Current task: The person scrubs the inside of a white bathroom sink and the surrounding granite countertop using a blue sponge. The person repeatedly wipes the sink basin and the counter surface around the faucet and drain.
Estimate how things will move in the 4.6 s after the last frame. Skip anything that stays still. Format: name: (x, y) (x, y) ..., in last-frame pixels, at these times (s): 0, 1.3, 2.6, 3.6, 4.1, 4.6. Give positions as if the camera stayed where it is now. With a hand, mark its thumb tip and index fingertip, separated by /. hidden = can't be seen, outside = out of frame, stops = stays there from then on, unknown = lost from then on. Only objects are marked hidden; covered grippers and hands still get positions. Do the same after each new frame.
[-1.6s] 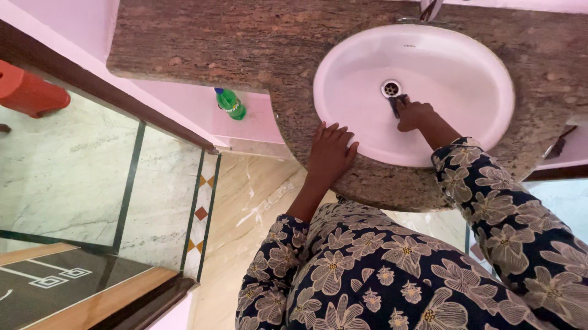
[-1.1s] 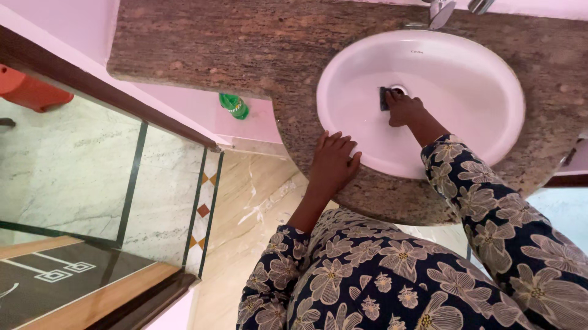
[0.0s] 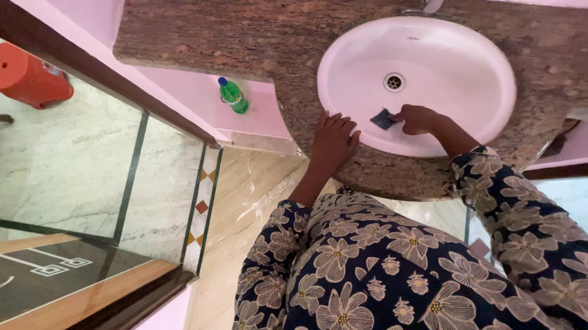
blue scrub sponge: (384, 119) (345, 34) (365, 138) (511, 122) outside hidden
left hand: (358, 132)/(353, 124) (347, 120)/(338, 102) (343, 130)/(342, 122) (474, 184)/(480, 151) (498, 170)/(503, 132) (497, 170)/(502, 132)
right hand: (410, 127)/(390, 117) (358, 70)/(349, 36) (370, 156)/(364, 139) (507, 139)/(515, 120) outside unknown

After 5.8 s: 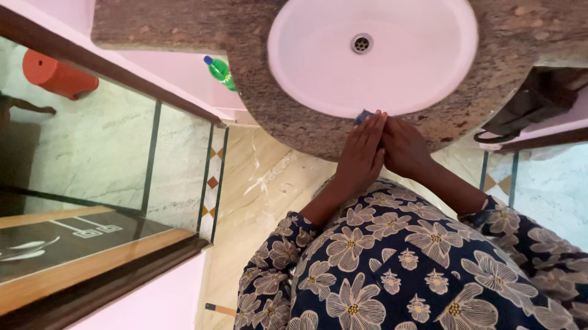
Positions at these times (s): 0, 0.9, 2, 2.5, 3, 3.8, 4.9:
blue scrub sponge: (366, 120) (344, 124) (239, 49) (263, 62) (329, 116) (376, 127) hidden
left hand: (383, 150)/(380, 116) (363, 133)/(345, 118) (255, 58)/(230, 41) (277, 74)/(251, 54) (345, 132)/(322, 107) (384, 123)/(369, 97) (317, 101)/(290, 77)
right hand: (382, 149)/(376, 130) (380, 122)/(371, 113) (391, 127)/(385, 120) (388, 121)/(382, 113) (387, 115)/(380, 105) (394, 118)/(389, 102) (390, 121)/(388, 114)

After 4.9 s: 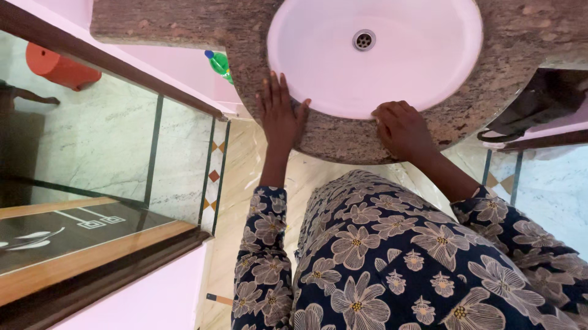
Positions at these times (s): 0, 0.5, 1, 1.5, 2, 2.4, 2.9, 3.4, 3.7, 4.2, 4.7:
blue scrub sponge: hidden (388, 132) (388, 132) (317, 129) (336, 136) (422, 125) (517, 35) (471, 80) (443, 107) (372, 114) (300, 78)
left hand: (308, 99)/(281, 74) (399, 138)/(381, 104) (361, 103)/(339, 81) (305, 88)/(296, 78) (306, 97)/(300, 85) (302, 100)/(297, 87) (301, 101)/(294, 87) (302, 101)/(294, 88) (303, 101)/(295, 88) (290, 83)/(287, 72) (290, 79)/(278, 60)
right hand: (380, 121)/(378, 114) (404, 135)/(400, 117) (420, 139)/(423, 111) (312, 137)/(315, 102) (327, 146)/(329, 111) (415, 130)/(424, 100) (501, 36)/(555, 8) (487, 57)/(515, 25) (433, 113)/(442, 93) (367, 120)/(361, 102) (300, 77)/(289, 57)

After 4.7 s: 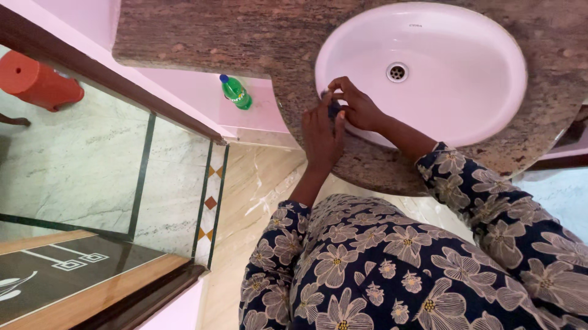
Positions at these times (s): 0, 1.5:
blue scrub sponge: (334, 108) (425, 134)
left hand: (341, 113)/(329, 94) (350, 118)/(339, 104)
right hand: (340, 109)/(332, 90) (429, 151)/(428, 133)

